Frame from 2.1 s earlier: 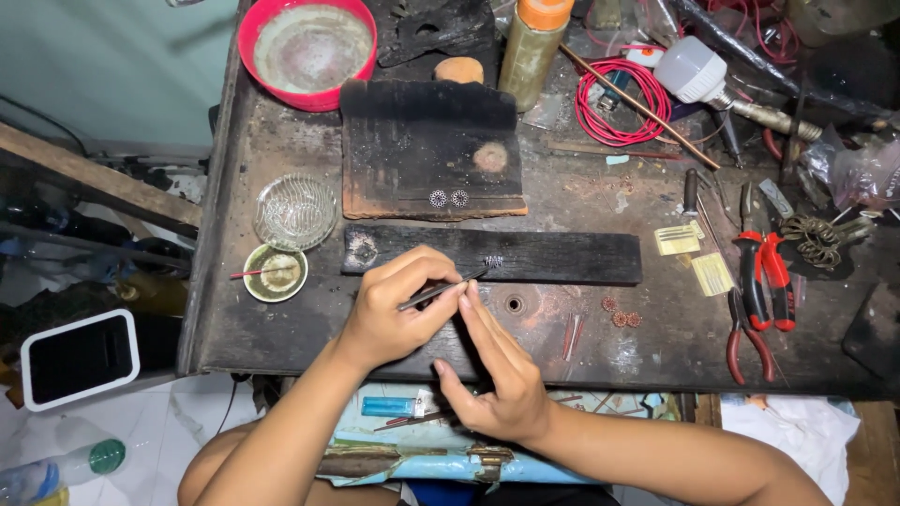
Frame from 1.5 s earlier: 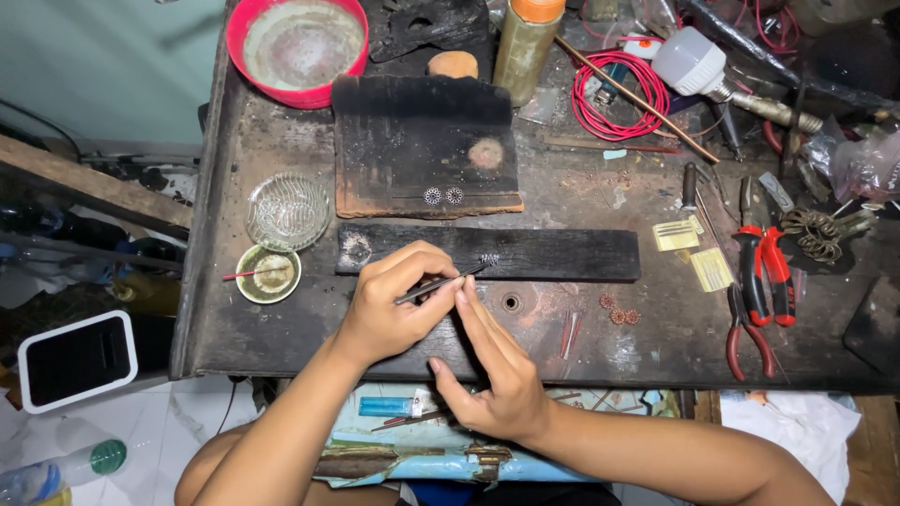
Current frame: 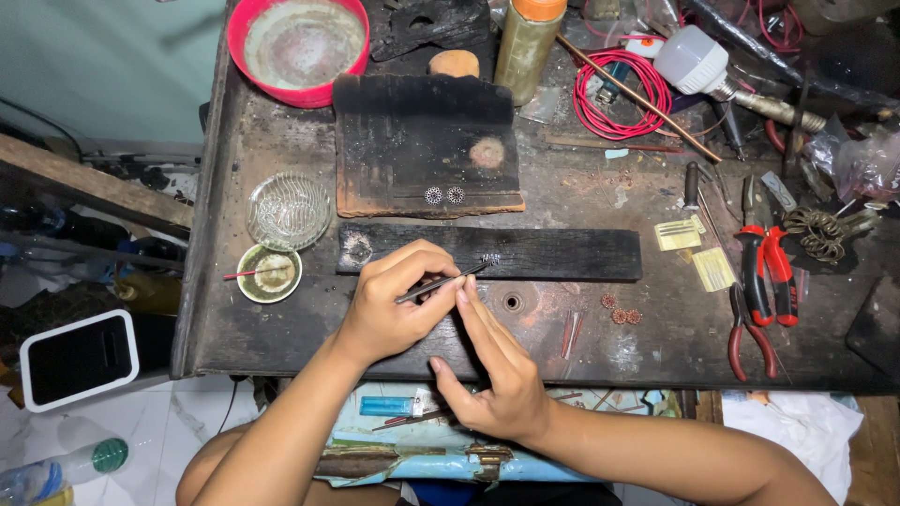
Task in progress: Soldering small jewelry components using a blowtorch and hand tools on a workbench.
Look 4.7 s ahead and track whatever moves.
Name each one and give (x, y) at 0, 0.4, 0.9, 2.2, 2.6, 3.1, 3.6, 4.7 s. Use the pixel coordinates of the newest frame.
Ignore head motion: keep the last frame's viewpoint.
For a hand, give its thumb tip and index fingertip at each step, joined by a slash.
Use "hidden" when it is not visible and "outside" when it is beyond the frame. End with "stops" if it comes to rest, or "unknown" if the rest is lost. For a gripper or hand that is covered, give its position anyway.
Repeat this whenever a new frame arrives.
metal tweezers: (440, 284) (439, 283) (442, 295) (480, 348) stops
blowtorch with bent nozzle: hidden hidden hidden hidden hidden (26, 453) (449, 368) (531, 423)
blue lighter: (391, 405) (391, 405) (391, 405) (391, 405) (391, 405) (391, 405) hidden (523, 346)
left hand: (460, 279)/(454, 277) (461, 279)/(454, 277) (453, 293)/(449, 292) outside (166, 248)/(177, 235) (102, 479)/(115, 476) (409, 450)/(417, 430) (514, 321)/(538, 365)
right hand: (436, 357)/(463, 297) (436, 356)/(463, 297) (442, 361)/(462, 310) (544, 429)/(546, 423) (540, 425)/(540, 417) (485, 471)/(483, 448) (453, 469)/(442, 418) outside/(547, 454)

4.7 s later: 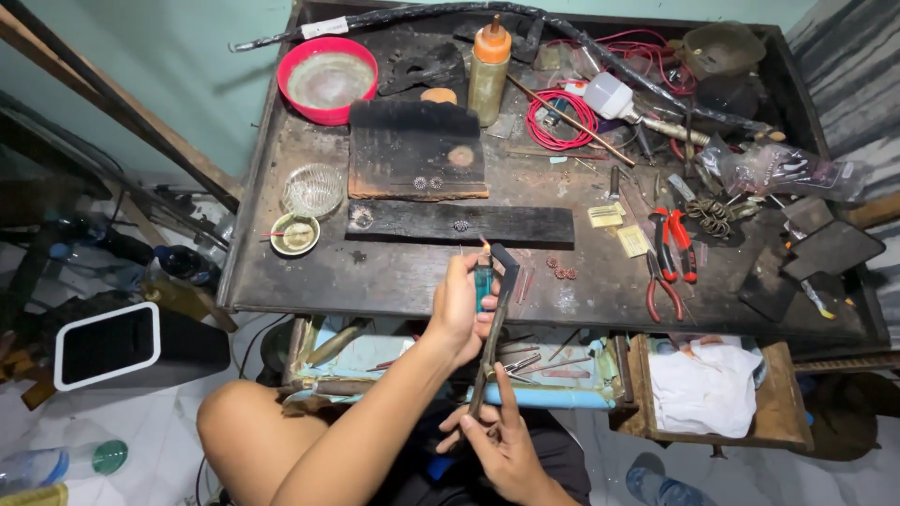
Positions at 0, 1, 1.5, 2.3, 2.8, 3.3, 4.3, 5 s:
metal tweezers: (452, 286) (452, 286) (452, 286) (467, 302) (525, 233) (503, 246) (498, 250) (496, 250)
blowtorch with bent nozzle: (491, 344) (476, 342) (427, 323) (422, 315) (424, 312) (422, 311) (420, 311) (414, 311)
blue lighter: (484, 284) (399, 331) (362, 351) stops
left hand: (475, 258)/(491, 286) (445, 310)/(445, 319) (421, 373)/(418, 354) (416, 353)/(416, 340) (419, 351)/(417, 340) (418, 351)/(413, 342) (416, 350)/(410, 343) (409, 355)/(404, 346)
right hand: (467, 424)/(502, 366) (445, 421)/(487, 356) (415, 412)/(439, 338) (458, 331)/(474, 319) (530, 255)/(532, 245) (517, 260)/(515, 251) stops

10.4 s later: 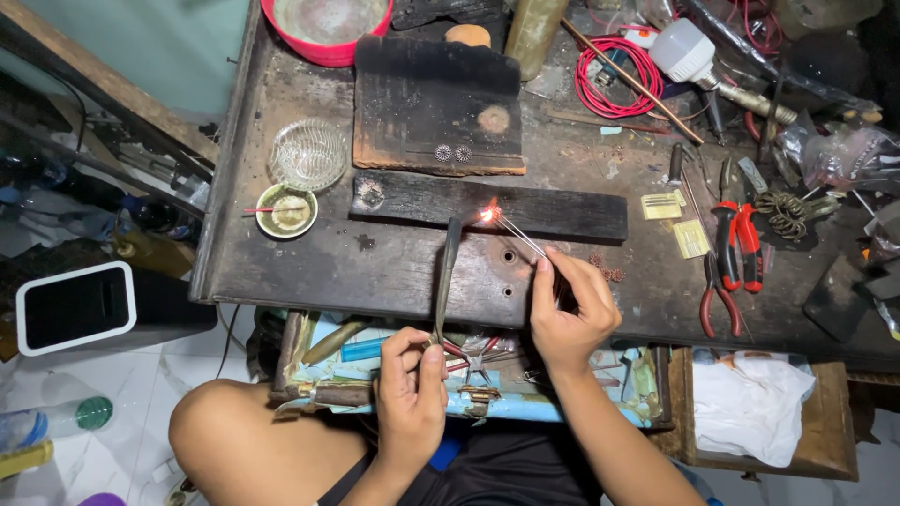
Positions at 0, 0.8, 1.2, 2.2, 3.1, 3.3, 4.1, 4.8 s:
metal tweezers: (530, 243) (532, 242) (533, 243) (532, 242) (524, 258) (520, 259) (490, 261) (450, 180)
blowtorch with bent nozzle: (442, 302) (439, 301) (441, 300) (440, 299) (48, 238) (170, 111) hidden hidden
left hand: (433, 354)/(431, 342) (431, 352)/(427, 338) (433, 349)/(430, 338) (432, 347)/(430, 337) (8, 229)/(12, 218) (157, 149)/(154, 137) (501, 289)/(504, 276) (431, 176)/(438, 179)
right hand: (549, 260)/(549, 251) (552, 260)/(551, 251) (554, 262)/(552, 253) (552, 261)/(550, 252) (545, 272)/(543, 268) (542, 273)/(539, 270) (512, 284)/(516, 294) (520, 293)/(519, 284)

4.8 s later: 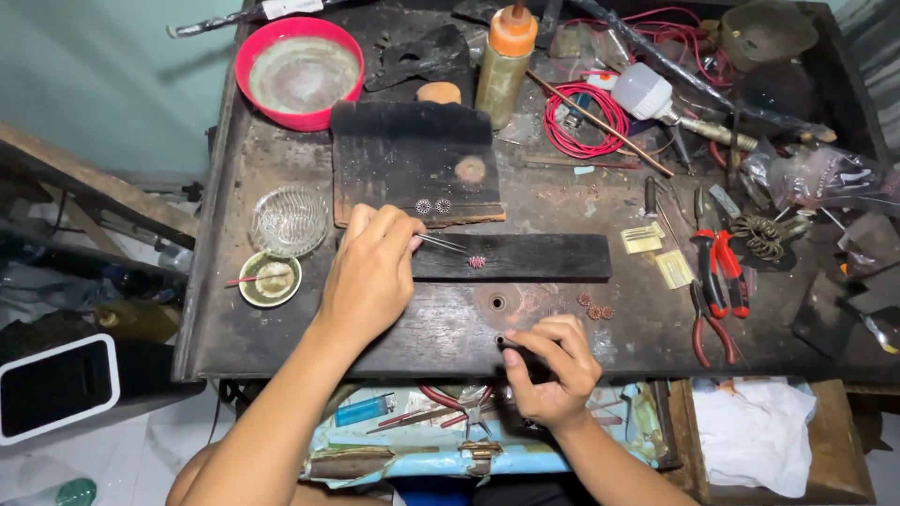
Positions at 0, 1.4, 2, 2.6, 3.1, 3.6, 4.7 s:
metal tweezers: (430, 239) (485, 291) (520, 315) (520, 329) (518, 326) (515, 322) (426, 269)
small beaded jewelry cluster: (477, 261) (475, 243) (509, 268) (515, 281) (507, 276) (503, 273) (466, 259)
left hand: (412, 237)/(418, 239) (497, 319)/(494, 324) (529, 349)/(516, 364) (531, 363)/(518, 376) (532, 361)/(518, 373) (530, 356)/(519, 373) (399, 274)/(411, 273)
right hand: (510, 349)/(509, 339) (534, 344)/(528, 334) (551, 355)/(540, 340) (550, 368)/(541, 351) (550, 367)/(539, 347) (549, 364)/(539, 344) (502, 392)/(494, 375)

